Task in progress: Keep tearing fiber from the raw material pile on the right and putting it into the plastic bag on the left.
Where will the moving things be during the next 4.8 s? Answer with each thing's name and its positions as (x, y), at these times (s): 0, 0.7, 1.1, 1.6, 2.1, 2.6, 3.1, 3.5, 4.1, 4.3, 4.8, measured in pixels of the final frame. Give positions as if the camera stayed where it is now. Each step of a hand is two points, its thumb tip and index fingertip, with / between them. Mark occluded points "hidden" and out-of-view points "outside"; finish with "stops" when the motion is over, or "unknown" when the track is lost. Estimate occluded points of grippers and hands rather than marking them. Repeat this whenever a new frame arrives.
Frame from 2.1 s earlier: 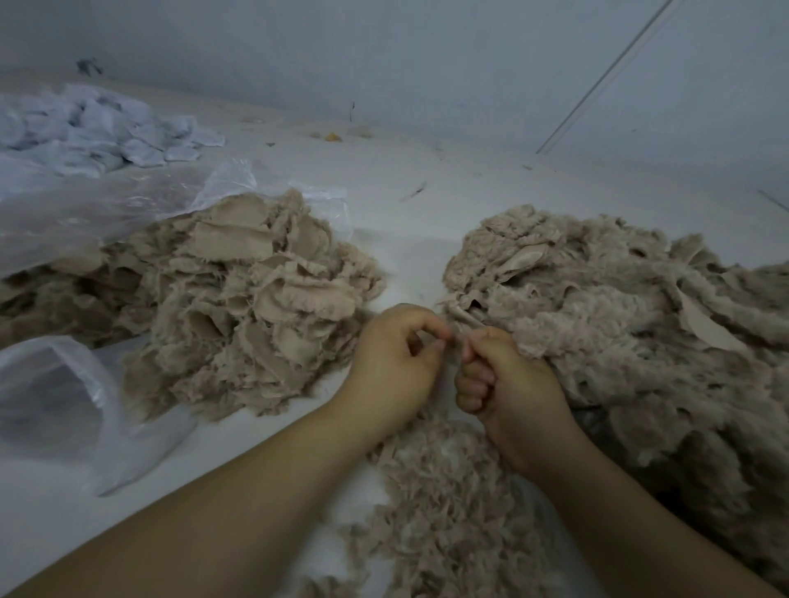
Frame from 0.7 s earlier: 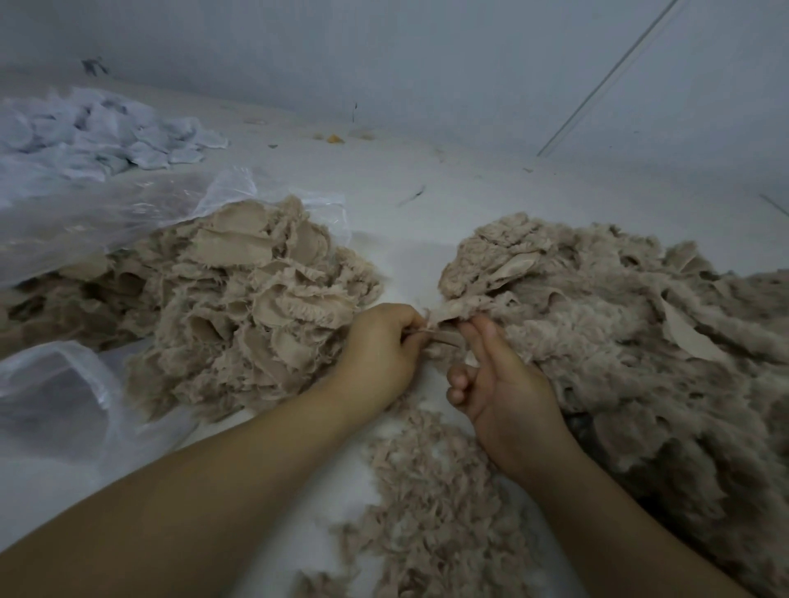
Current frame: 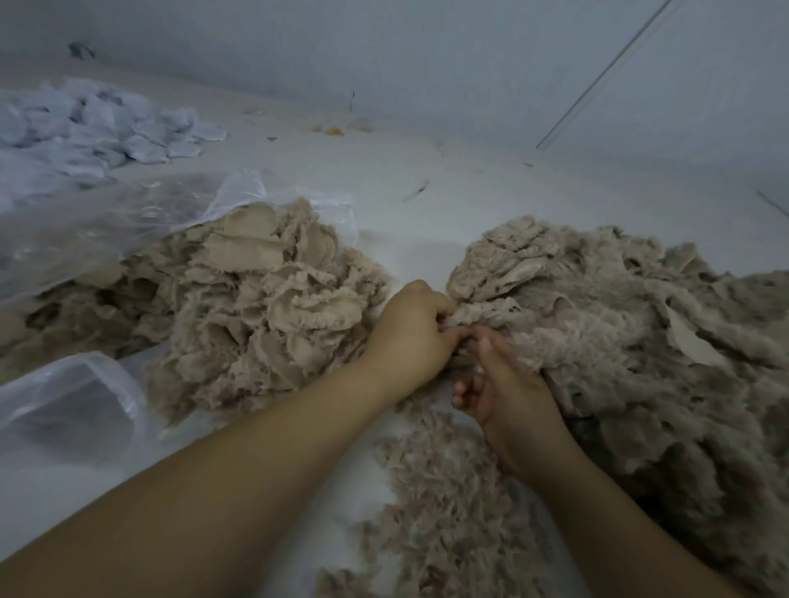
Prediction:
beige furry fabric piece: (461, 318) (450, 319) (448, 350) (435, 339) (444, 372) (440, 370) (433, 363) (439, 379) (370, 291) hidden hidden
left hand: (462, 323)/(449, 324) (440, 326)/(441, 346) (452, 355)/(457, 376) (432, 346)/(440, 354) (431, 368)/(445, 398) (440, 342)/(439, 364) (432, 351)/(424, 370) (429, 350)/(424, 377) (370, 281)/(365, 298) (340, 309)/(343, 311) (459, 342)/(461, 333)
right hand: (475, 338)/(455, 328) (464, 329)/(463, 290) (480, 330)/(448, 314) (452, 351)/(451, 313) (458, 348)/(450, 350) (455, 349)/(446, 361) (463, 347)/(454, 354) (461, 345)/(445, 351) (456, 349)/(446, 355) (473, 338)/(459, 313) (491, 328)/(468, 308)

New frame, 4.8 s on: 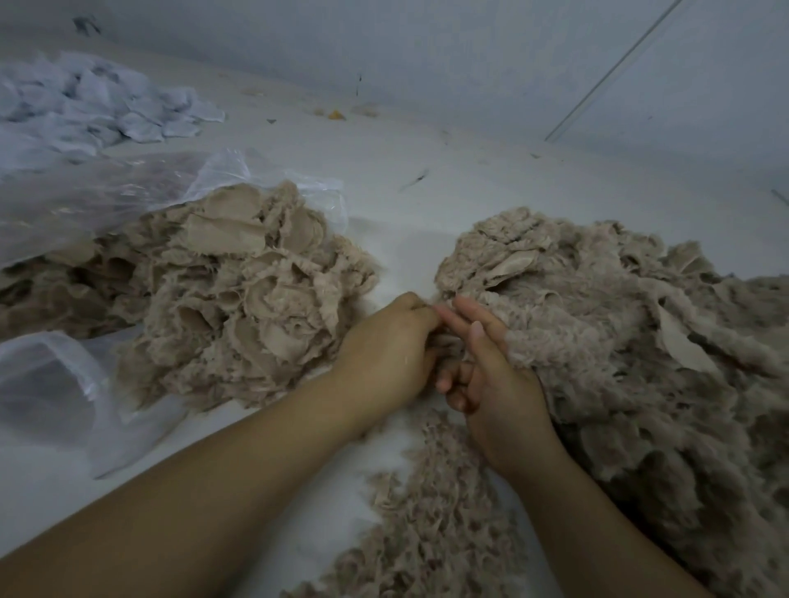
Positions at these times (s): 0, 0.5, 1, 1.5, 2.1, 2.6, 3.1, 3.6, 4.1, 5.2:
beige furry fabric piece: hidden (417, 311) (434, 319) (419, 324) (418, 341) (402, 322) (425, 348) (425, 360) hidden hidden
beige furry fabric piece: hidden hidden hidden hidden hidden hidden hidden hidden (409, 327) (419, 344)
left hand: (442, 337)/(445, 326) (393, 305)/(396, 317) (409, 316)/(415, 327) (401, 324)/(398, 331) (418, 330)/(413, 342) (400, 328)/(397, 299) (407, 321)/(406, 330) (413, 332)/(410, 351) (295, 288)/(297, 296) (383, 337)/(388, 354)
right hand: (473, 323)/(452, 301) (468, 315)/(440, 321) (423, 349)/(427, 325) (427, 343)/(427, 328) (420, 352)/(412, 363) (429, 361)/(412, 360) (433, 354)/(427, 345) (460, 324)/(429, 342) (452, 328)/(442, 336) (458, 325)/(440, 316)

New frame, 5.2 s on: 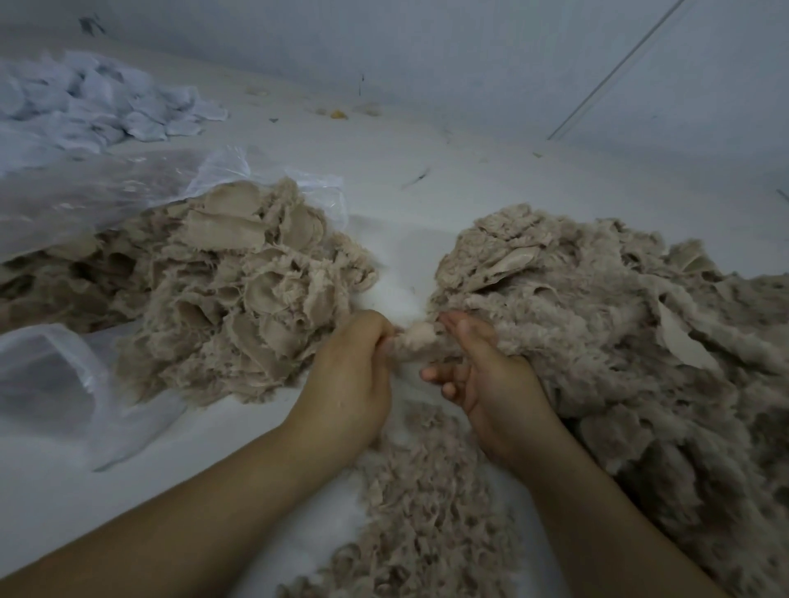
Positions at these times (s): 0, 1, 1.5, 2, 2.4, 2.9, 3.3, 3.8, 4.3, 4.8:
beige furry fabric piece: (417, 340) (420, 362) (410, 340) (420, 339) (341, 262) hidden hidden hidden hidden hidden
beige furry fabric piece: hidden hidden hidden hidden (424, 331) (427, 328) (430, 326) (423, 323) (438, 343) (451, 354)
left hand: (381, 333)/(386, 350) (416, 344)/(416, 336) (395, 314)/(394, 330) (401, 315)/(401, 331) (343, 258)/(342, 273) (414, 318)/(418, 299) (414, 322)/(411, 332) (405, 318)/(408, 328) (421, 355)/(438, 354) (440, 397)/(438, 395)
right hand: (456, 322)/(439, 313) (440, 338)/(433, 330) (446, 325)/(438, 303) (428, 333)/(421, 349) (460, 323)/(444, 329) (467, 320)/(443, 328) (463, 317)/(441, 305) (454, 321)/(442, 309) (443, 331)/(442, 335) (453, 339)/(450, 342)

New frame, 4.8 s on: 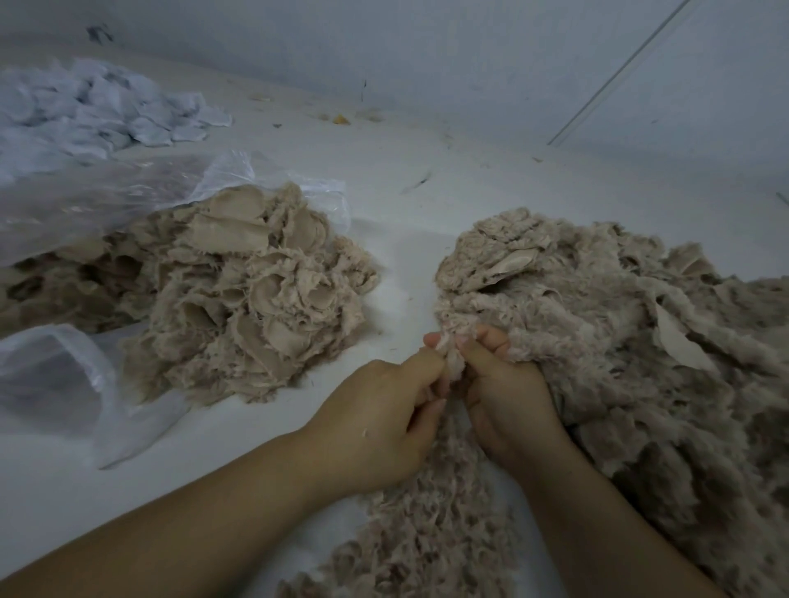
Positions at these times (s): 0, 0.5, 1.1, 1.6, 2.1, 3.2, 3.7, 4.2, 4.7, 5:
beige furry fabric piece: (451, 355) (454, 358) (419, 351) (441, 356) (430, 350) hidden hidden hidden hidden hidden
beige furry fabric piece: hidden hidden hidden hidden hidden hidden (419, 327) (423, 333) (431, 339) (430, 343)
left hand: (440, 397)/(438, 396) (452, 359)/(439, 347) (411, 331)/(406, 350) (426, 337)/(429, 370) (414, 304)/(413, 346) (437, 342)/(427, 353) (398, 313)/(398, 329) (418, 336)/(414, 345) (420, 345)/(419, 347) (418, 331)/(419, 351)
right hand: (454, 341)/(451, 344) (455, 319)/(425, 337) (445, 320)/(420, 329) (451, 321)/(426, 343) (443, 330)/(430, 343) (471, 319)/(464, 346) (461, 326)/(443, 319) (441, 337)/(438, 340) (441, 339)/(452, 337) (437, 349)/(441, 331)

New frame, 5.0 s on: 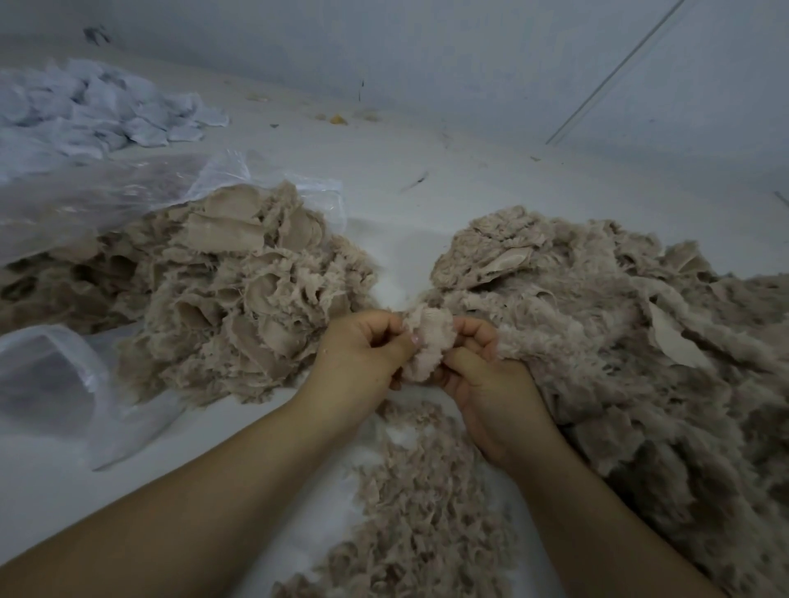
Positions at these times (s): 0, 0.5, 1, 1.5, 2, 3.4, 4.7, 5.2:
beige furry fabric piece: (427, 342) (426, 359) (423, 358) (442, 340) (432, 331) hidden hidden hidden
beige furry fabric piece: hidden hidden hidden hidden hidden (446, 328) (423, 353) (424, 344)
left hand: (414, 330)/(415, 350) (421, 334)/(408, 359) (417, 312)/(420, 336) (437, 345)/(424, 375) (414, 332)/(409, 334) (422, 322)/(400, 345) (447, 370)/(422, 351) (404, 324)/(406, 355)
right hand: (433, 348)/(437, 330) (431, 340)/(430, 336) (425, 346)/(428, 352) (444, 329)/(440, 350) (439, 329)/(440, 348) (462, 312)/(434, 312) (438, 336)/(428, 325) (438, 341)/(434, 332)

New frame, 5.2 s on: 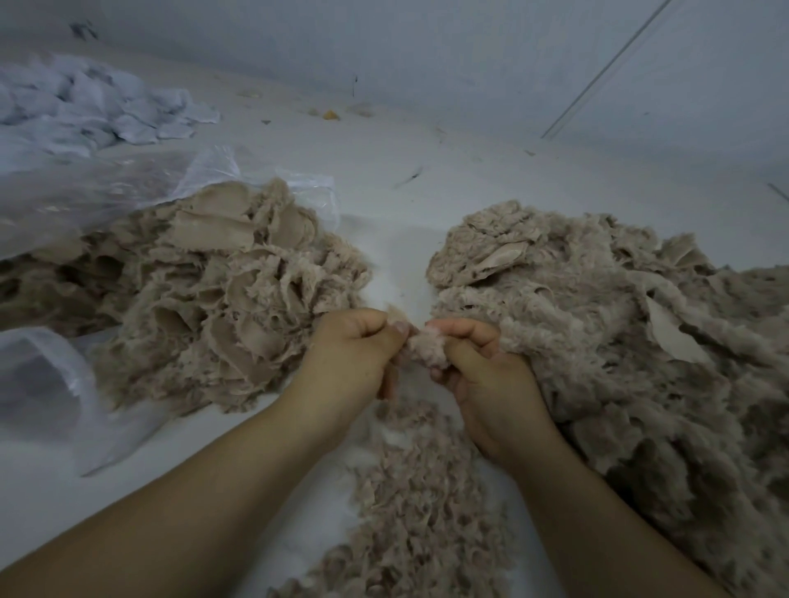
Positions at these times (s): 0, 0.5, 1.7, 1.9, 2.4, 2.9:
beige furry fabric piece: (419, 342) (431, 342) (418, 348) (428, 344) (417, 328) (423, 376)
left hand: (398, 321)/(400, 353) (397, 333)/(404, 350) (415, 337)/(410, 373) (406, 334)/(412, 365) (406, 332)/(408, 368) (412, 369)/(405, 394)
right hand: (433, 339)/(429, 329) (431, 337)/(439, 324) (423, 333)/(425, 346) (449, 325)/(437, 335) (443, 322)/(437, 340) (414, 344)/(410, 329)

